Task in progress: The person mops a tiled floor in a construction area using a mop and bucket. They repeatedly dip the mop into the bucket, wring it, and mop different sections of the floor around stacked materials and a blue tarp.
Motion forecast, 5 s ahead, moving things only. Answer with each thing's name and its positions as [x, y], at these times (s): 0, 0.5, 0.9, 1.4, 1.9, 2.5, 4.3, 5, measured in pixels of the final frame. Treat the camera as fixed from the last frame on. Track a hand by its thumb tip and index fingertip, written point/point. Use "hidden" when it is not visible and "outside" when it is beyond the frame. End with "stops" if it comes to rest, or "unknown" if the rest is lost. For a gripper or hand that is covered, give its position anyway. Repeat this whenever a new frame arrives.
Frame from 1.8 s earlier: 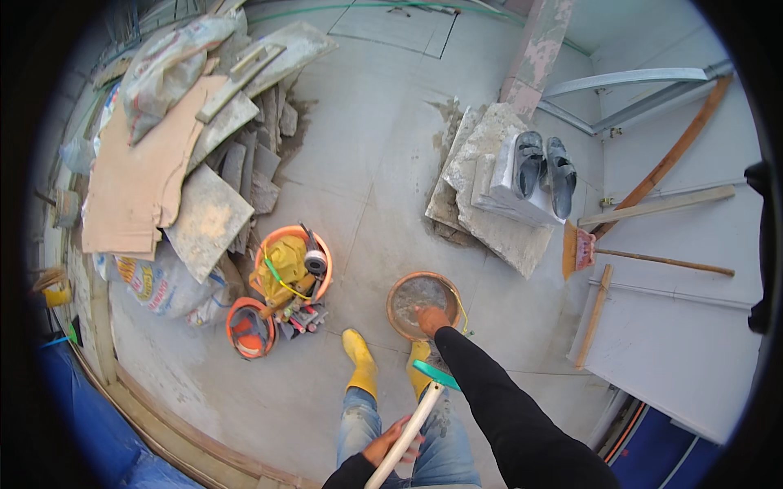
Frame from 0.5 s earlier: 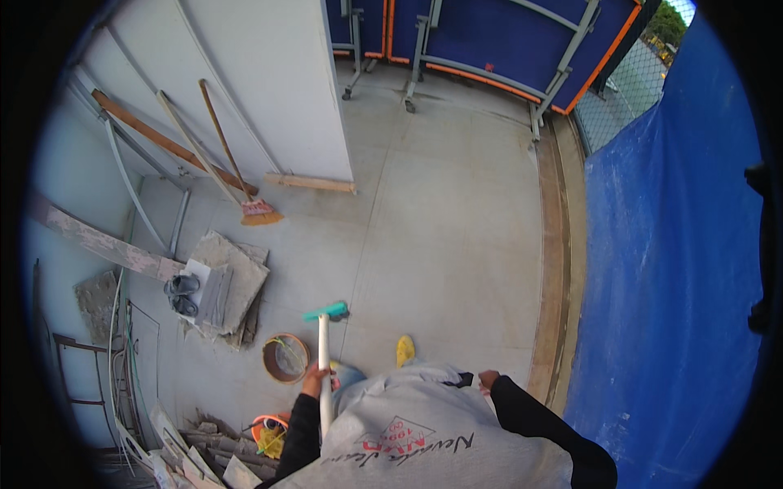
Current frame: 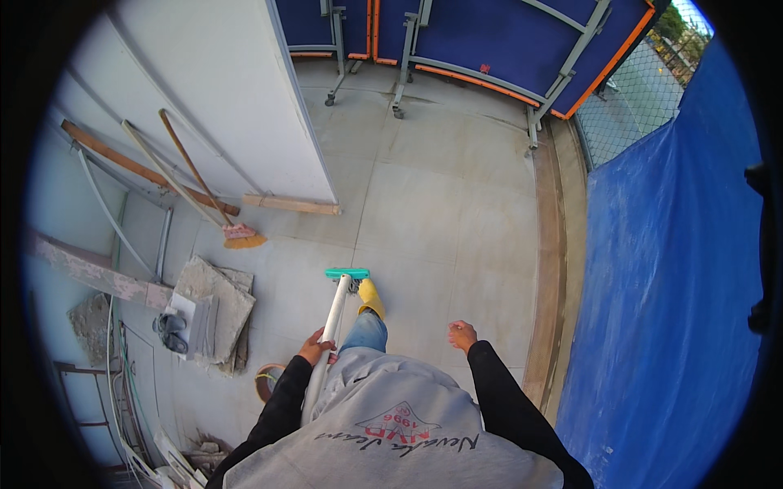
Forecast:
mop with white handle and teal head: [329, 335] [331, 241] [337, 195] [328, 145] [272, 126] [249, 140] [155, 85] [152, 25]
left hand: [331, 344]/[325, 327] [335, 239]/[334, 234] [343, 186]/[343, 186] [327, 141]/[324, 145] [276, 122]/[277, 126] [255, 135]/[253, 141] [154, 85]/[155, 86] [180, 47]/[185, 44]
right hand: [450, 325]/[449, 326] [464, 329]/[462, 330] [440, 315]/[443, 318] [452, 102]/[452, 104] [365, 80]/[366, 83] [343, 80]/[347, 80] [189, 56]/[190, 58] [149, 27]/[151, 26]

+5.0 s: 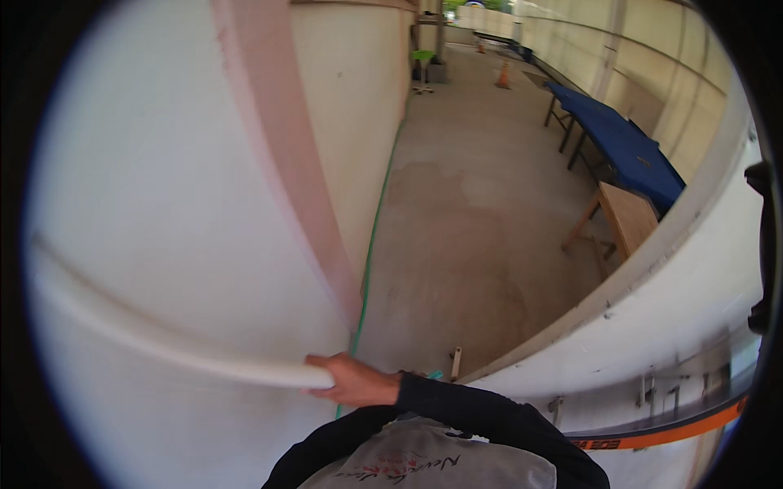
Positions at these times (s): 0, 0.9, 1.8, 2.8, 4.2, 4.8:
mop with white handle and teal head: [321, 378] [470, 129] [466, 78] [458, 48] [422, 54] [409, 59]
left hand: [431, 406]/[440, 393] [352, 275]/[348, 278] [388, 174]/[390, 170] [417, 89]/[419, 86] [423, 53]/[422, 51] [408, 56]/[404, 55]
right hand: [306, 391]/[310, 376] [474, 110]/[480, 119] [473, 69]/[476, 73] [460, 42]/[462, 45] [461, 103]/[463, 104] [458, 92]/[460, 94]

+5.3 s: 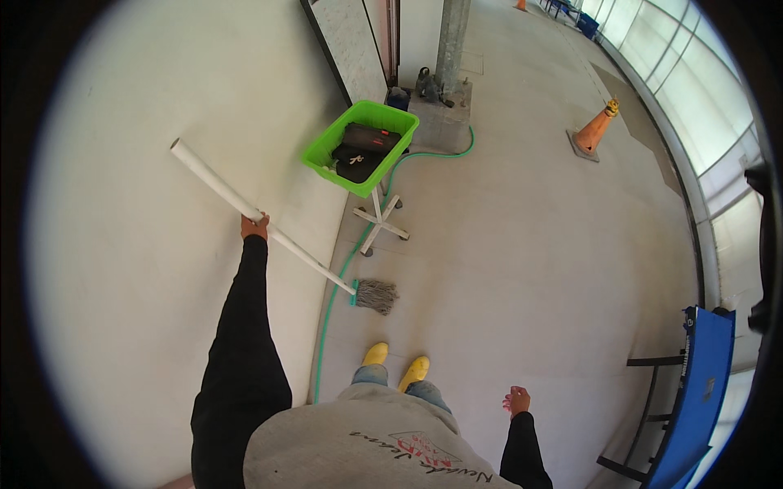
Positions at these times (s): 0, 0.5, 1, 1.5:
mop with white handle and teal head: [272, 231] [285, 246] [285, 246] hidden
left hand: [268, 216]/[257, 209] [290, 256]/[275, 243] [405, 347]/[407, 345] [449, 416]/[452, 413]
right hand: [512, 387]/[511, 388] [444, 414]/[443, 416] [373, 440]/[377, 438] [340, 488]/[339, 484]

